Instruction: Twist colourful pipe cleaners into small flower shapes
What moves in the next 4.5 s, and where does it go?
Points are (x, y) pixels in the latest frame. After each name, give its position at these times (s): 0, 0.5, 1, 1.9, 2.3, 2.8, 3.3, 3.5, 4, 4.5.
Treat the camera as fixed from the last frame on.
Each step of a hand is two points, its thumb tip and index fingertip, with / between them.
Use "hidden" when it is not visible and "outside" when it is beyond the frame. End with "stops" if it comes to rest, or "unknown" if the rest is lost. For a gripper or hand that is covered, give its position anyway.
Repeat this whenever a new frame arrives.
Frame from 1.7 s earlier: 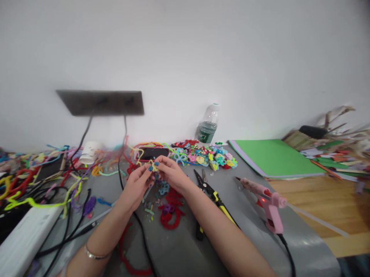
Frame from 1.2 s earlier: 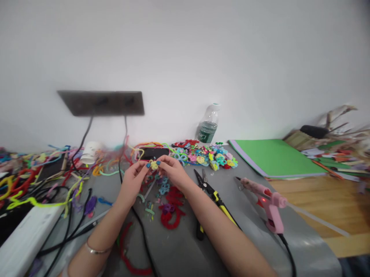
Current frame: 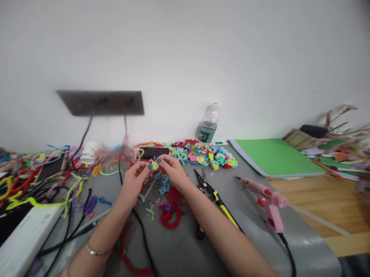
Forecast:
right hand: (156, 159)/(157, 164) (153, 163)/(156, 166) (153, 163)/(155, 167) (159, 156)/(159, 162) (152, 164)/(153, 166) (153, 166)/(156, 166) (156, 161)/(156, 163) stops

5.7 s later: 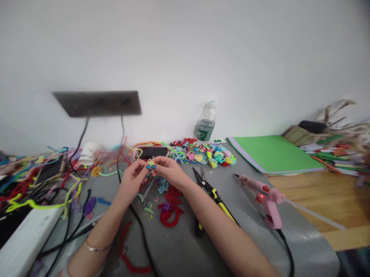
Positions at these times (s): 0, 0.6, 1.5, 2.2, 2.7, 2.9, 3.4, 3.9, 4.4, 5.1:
yellow pipe cleaner flower: (150, 165) (153, 164) (151, 167) (158, 183) (162, 187) stops
mint green pipe cleaner: hidden hidden hidden hidden hidden hidden hidden hidden (105, 175) (78, 159)
left hand: (151, 165)/(149, 170) (151, 165)/(151, 169) (152, 168)/(149, 169) (154, 181)/(154, 186) (158, 184)/(157, 189) (152, 175)/(150, 180) (108, 165)/(104, 163) (85, 165)/(79, 167) (99, 162)/(98, 162) (65, 155)/(59, 166)
right hand: (152, 166)/(151, 164) (153, 163)/(153, 163) (165, 152)/(164, 153) stops

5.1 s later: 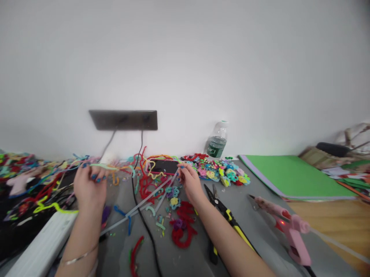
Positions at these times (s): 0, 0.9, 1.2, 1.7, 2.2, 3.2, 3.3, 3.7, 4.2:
mint green pipe cleaner: (105, 167) (159, 180) (171, 179) (163, 171) (172, 175) (172, 177) stops
long thin translucent stick: (140, 205) (140, 205) (140, 205) (140, 205) (140, 205) (166, 189) (166, 190) (171, 191) (172, 190)
left hand: (94, 162)/(88, 172) (140, 174)/(138, 178) (161, 186)/(160, 185) (149, 177)/(152, 174) (152, 185)/(159, 183) (162, 192)/(164, 190) (163, 192)/(165, 191) (164, 193)/(165, 195) (163, 192)/(164, 196)
right hand: (180, 168)/(178, 167) (170, 184)/(157, 181) (179, 164)/(179, 178) (176, 170)/(171, 169) (170, 174)/(171, 175) (169, 174)/(170, 184) stops

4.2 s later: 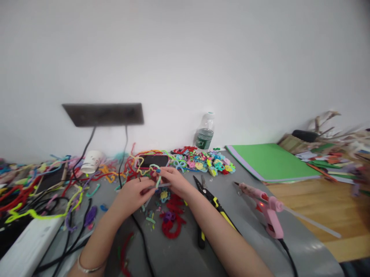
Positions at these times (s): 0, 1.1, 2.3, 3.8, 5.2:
mint green pipe cleaner: (158, 174) (162, 178) (158, 183) (156, 181) (154, 171)
long thin translucent stick: (156, 186) (146, 175) (149, 192) (143, 194) (152, 167)
left hand: (152, 188)/(153, 192) (143, 177)/(146, 176) (151, 193)/(147, 202) (147, 191)/(151, 189) (147, 176)/(148, 173)
right hand: (156, 171)/(157, 178) (152, 178)/(151, 181) (152, 181)/(152, 184) (154, 176)/(155, 177) (158, 172)/(159, 175)

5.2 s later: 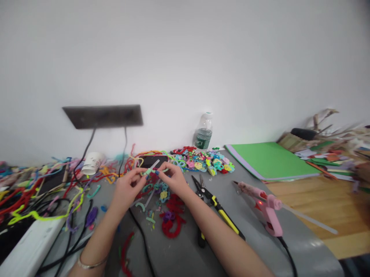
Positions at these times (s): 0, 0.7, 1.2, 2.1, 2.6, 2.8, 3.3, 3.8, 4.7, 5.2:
mint green pipe cleaner: (153, 172) (153, 171) (155, 177) (150, 172) (152, 176) (151, 180) (150, 180) (149, 177) (151, 175) (153, 173)
long thin translucent stick: (151, 168) (152, 166) (150, 182) (147, 175) (147, 180) (144, 186) (143, 186) (143, 182) (145, 179) (145, 179)
left hand: (146, 176)/(148, 173) (145, 176)/(146, 173) (151, 183)/(155, 178) (147, 176)/(151, 171) (147, 181)/(151, 176) (145, 184)/(149, 181) (144, 184)/(149, 181) (143, 181)/(148, 176) (146, 180)/(147, 178) (145, 176)/(148, 176)

